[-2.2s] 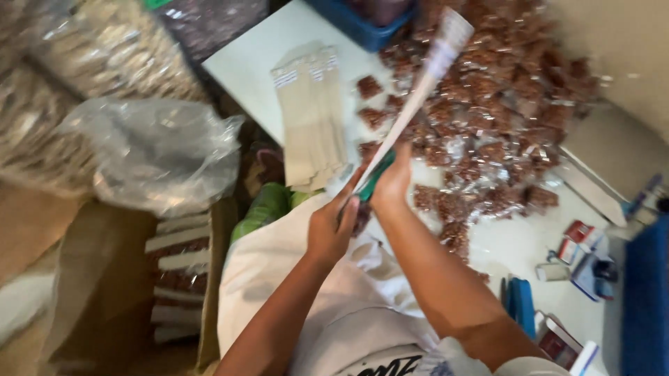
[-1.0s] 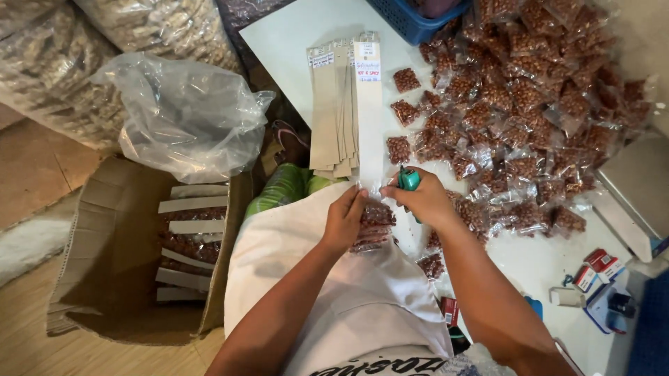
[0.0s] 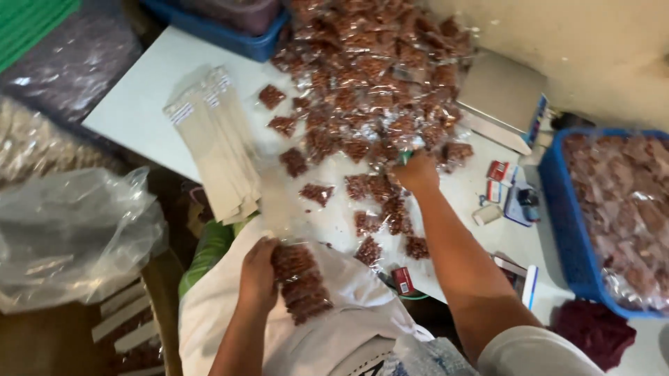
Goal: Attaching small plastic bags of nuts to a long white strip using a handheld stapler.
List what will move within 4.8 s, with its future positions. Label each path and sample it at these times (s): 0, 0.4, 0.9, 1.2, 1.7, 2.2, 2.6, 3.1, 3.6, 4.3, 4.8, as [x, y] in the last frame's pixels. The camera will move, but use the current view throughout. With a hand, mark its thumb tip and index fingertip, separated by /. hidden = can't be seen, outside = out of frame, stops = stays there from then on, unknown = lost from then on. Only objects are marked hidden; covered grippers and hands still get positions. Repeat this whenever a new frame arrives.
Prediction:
green handheld stapler: [406, 158] [413, 151] [331, 198] [324, 195] [316, 192] [370, 188] [409, 148] [386, 150] [318, 192] [310, 187] [430, 146]
long white labeled strip: [280, 214] [262, 204] [293, 185] [287, 184] [305, 168] [261, 219] [252, 221] [269, 210] [282, 196] [296, 182] [253, 222]
small bag of nuts: hidden [392, 159] [308, 235] [309, 234] [311, 238] [275, 263] [282, 250] [296, 244] hidden hidden hidden
small bag of nuts: hidden hidden hidden hidden hidden hidden hidden [377, 172] [294, 231] [309, 236] [274, 236]
left hand: [279, 235]/[275, 234] [277, 228]/[276, 235] [278, 218]/[287, 216] [292, 222]/[296, 215] [296, 232]/[294, 202] [264, 240]/[278, 243] [267, 247]/[269, 235] [284, 223]/[276, 229] [271, 219]/[284, 215] [297, 221]/[287, 195] [258, 215]/[250, 222]
right hand: [391, 170]/[406, 161] [409, 159]/[413, 161] [313, 215]/[314, 206] [302, 216]/[308, 201] [327, 150]/[319, 161] [368, 176]/[366, 181] [386, 155]/[407, 156] [380, 168]/[389, 161] [302, 208]/[306, 204] [314, 150]/[308, 161] [416, 158]/[431, 151]

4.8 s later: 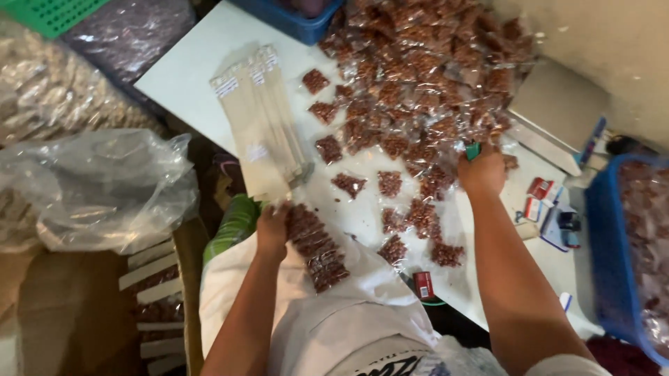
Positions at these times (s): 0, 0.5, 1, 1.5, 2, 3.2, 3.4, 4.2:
green handheld stapler: [473, 153] [346, 182] [348, 170] [340, 167] [415, 227] [338, 165] [342, 166] [370, 169]
long white labeled strip: [284, 204] [310, 181] [311, 177] [327, 177] [275, 204] [322, 192] [321, 192] [312, 197]
small bag of nuts: hidden [320, 212] [320, 206] [333, 212] [293, 213] hidden hidden hidden
small bag of nuts: hidden hidden hidden hidden [396, 218] [329, 216] [333, 210] [311, 200]
left hand: [291, 197]/[280, 203] [295, 186]/[306, 185] [302, 195]/[303, 179] [317, 201]/[317, 183] [273, 199]/[266, 200] [316, 195]/[315, 173] [320, 195]/[313, 179] [310, 184]/[308, 179]
right hand: [456, 163]/[472, 158] [326, 192]/[340, 193] [321, 169]/[334, 176] [349, 131]/[345, 137] [412, 230]/[414, 212] [357, 126]/[346, 125] [352, 135]/[347, 142] [352, 199]/[353, 175]

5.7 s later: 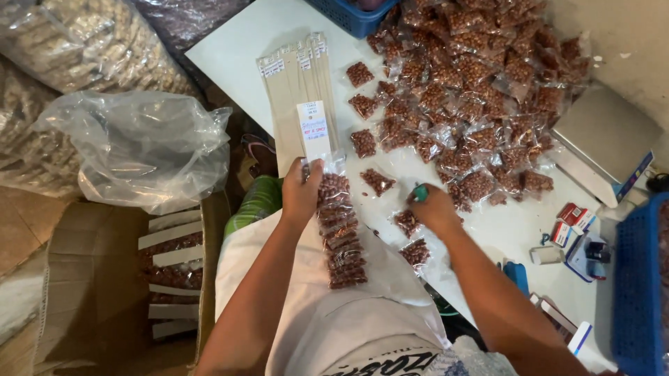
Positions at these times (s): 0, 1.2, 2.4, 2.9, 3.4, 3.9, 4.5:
green handheld stapler: [419, 194] [389, 137] [492, 200] [418, 233] [439, 216] [417, 253] [393, 200]
long white labeled strip: hidden hidden hidden hidden [280, 115] [272, 157] [347, 141]
small bag of nuts: hidden hidden hidden [423, 258] [420, 236] [414, 226] [356, 232]
small bag of nuts: [407, 221] [345, 179] hidden hidden hidden hidden hidden
left hand: [322, 163]/[320, 169] [333, 160]/[333, 146] [211, 252]/[210, 244] [309, 159]/[285, 161] [278, 162]/[277, 163] [292, 201]/[295, 192] [343, 198]/[347, 198]
right hand: [406, 207]/[413, 197] [372, 112]/[374, 121] [472, 194]/[465, 189] [417, 248]/[423, 250] [430, 236]/[440, 227] [423, 261]/[420, 232] [371, 216]/[378, 210]

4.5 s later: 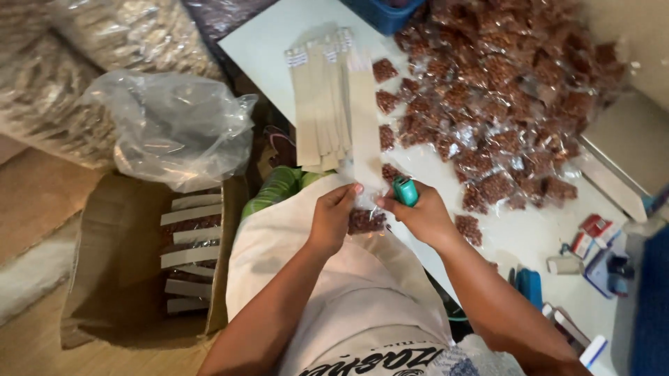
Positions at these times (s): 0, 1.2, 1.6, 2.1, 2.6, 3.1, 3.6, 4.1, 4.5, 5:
green handheld stapler: [406, 191] [376, 171] [409, 166] [421, 195] [403, 161] [381, 153] [403, 119] [420, 158] [391, 150] [379, 146]
long white labeled strip: [365, 131] [375, 89] [322, 112] [318, 115] [367, 106] [363, 81] [323, 110] [324, 98] [351, 106] [384, 81]
small bag of nuts: [391, 173] hidden [392, 174] [333, 202] [375, 196] [365, 189] [342, 207] [341, 190] hidden hidden
small bag of nuts: [367, 220] hidden [342, 209] hidden hidden hidden hidden hidden hidden hidden
small bag of nuts: [387, 137] [387, 137] [387, 137] [387, 137] [385, 137] [383, 137] [382, 137] [399, 147] [364, 185] [366, 184]
left hand: [356, 187]/[360, 187] [358, 191]/[354, 176] [330, 189]/[329, 178] [331, 178]/[333, 173] [358, 179]/[362, 174] [352, 181]/[355, 156] [330, 186]/[332, 188] [339, 173]/[338, 170] [350, 163]/[359, 169] [356, 169]/[359, 143]
right hand: [382, 205]/[390, 201] [384, 133]/[372, 146] [389, 178]/[408, 172] [412, 209]/[418, 196] [371, 178]/[386, 167] [391, 104]/[378, 120] [379, 130]/[401, 130] [407, 171]/[412, 159] [370, 160]/[374, 154] [397, 111]/[389, 127]

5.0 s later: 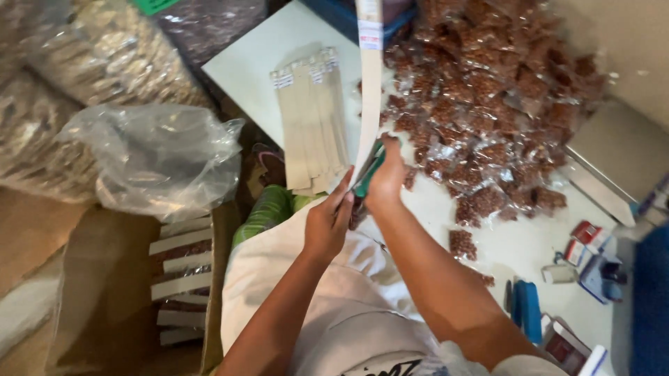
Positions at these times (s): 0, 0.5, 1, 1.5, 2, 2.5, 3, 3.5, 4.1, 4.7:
green handheld stapler: [369, 170] [411, 150] [390, 180] [372, 186] [354, 172] [394, 172] [434, 194] [385, 186] [371, 180] [441, 154]
long white labeled strip: [370, 110] [328, 191] [314, 161] [330, 141] [344, 126] [337, 190] [322, 186] [344, 171] [356, 159] [340, 188]
small bag of nuts: [359, 212] [342, 252] [338, 226] hidden hidden hidden hidden hidden hidden hidden
small bag of nuts: hidden [388, 168] [361, 200] [344, 211] [350, 212] [355, 233] [345, 227] hidden hidden hidden
small bag of nuts: hidden hidden hidden hidden hidden hidden [410, 195] [352, 219] [358, 221] [353, 223]
left hand: [347, 198]/[349, 171] [333, 219]/[327, 221] [331, 201]/[324, 194] [332, 196]/[341, 201] [341, 198]/[339, 176] [336, 218]/[338, 213] [334, 208]/[330, 208] [336, 196]/[346, 196] [347, 211]/[345, 184] [343, 209]/[342, 203]
right hand: [385, 135]/[378, 151] [390, 157]/[403, 149] [368, 198]/[373, 185] [347, 191]/[358, 191] [352, 123]/[354, 141] [380, 186]/[398, 173] [423, 205]/[430, 206] [368, 202]/[370, 196] [375, 147]/[371, 160] [422, 159]/[439, 159]

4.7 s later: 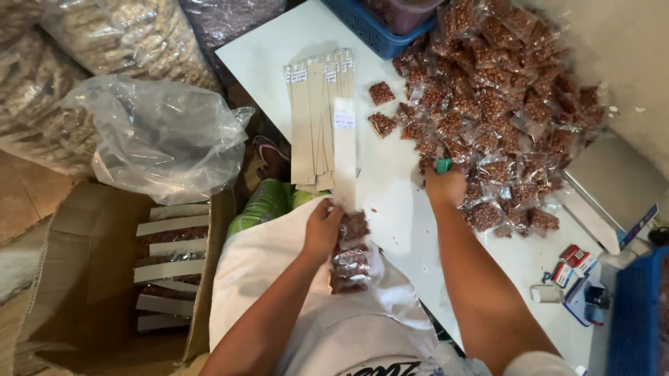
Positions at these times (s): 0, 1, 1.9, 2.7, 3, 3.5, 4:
green handheld stapler: [443, 166] [389, 177] [419, 203] [410, 199] [379, 188] [370, 178] [422, 212]
long white labeled strip: [345, 188] [358, 174] [326, 197] [341, 199] [350, 198] [357, 197] [321, 199]
small bag of nuts: [429, 167] [352, 216] [337, 214] hidden hidden hidden hidden
small bag of nuts: hidden hidden [413, 190] [374, 224] [353, 222] [359, 224] [331, 210]
left hand: [346, 209]/[345, 203] [347, 198]/[348, 183] [323, 202]/[326, 207] [343, 207]/[337, 197] [345, 197]/[350, 195] [345, 206]/[347, 180] [317, 187]/[315, 194]
right hand: [425, 170]/[441, 171] [387, 153]/[379, 162] [426, 215]/[423, 191] [389, 213]/[391, 204] [357, 202]/[365, 195] [384, 143]/[374, 149] [415, 221]/[427, 204]

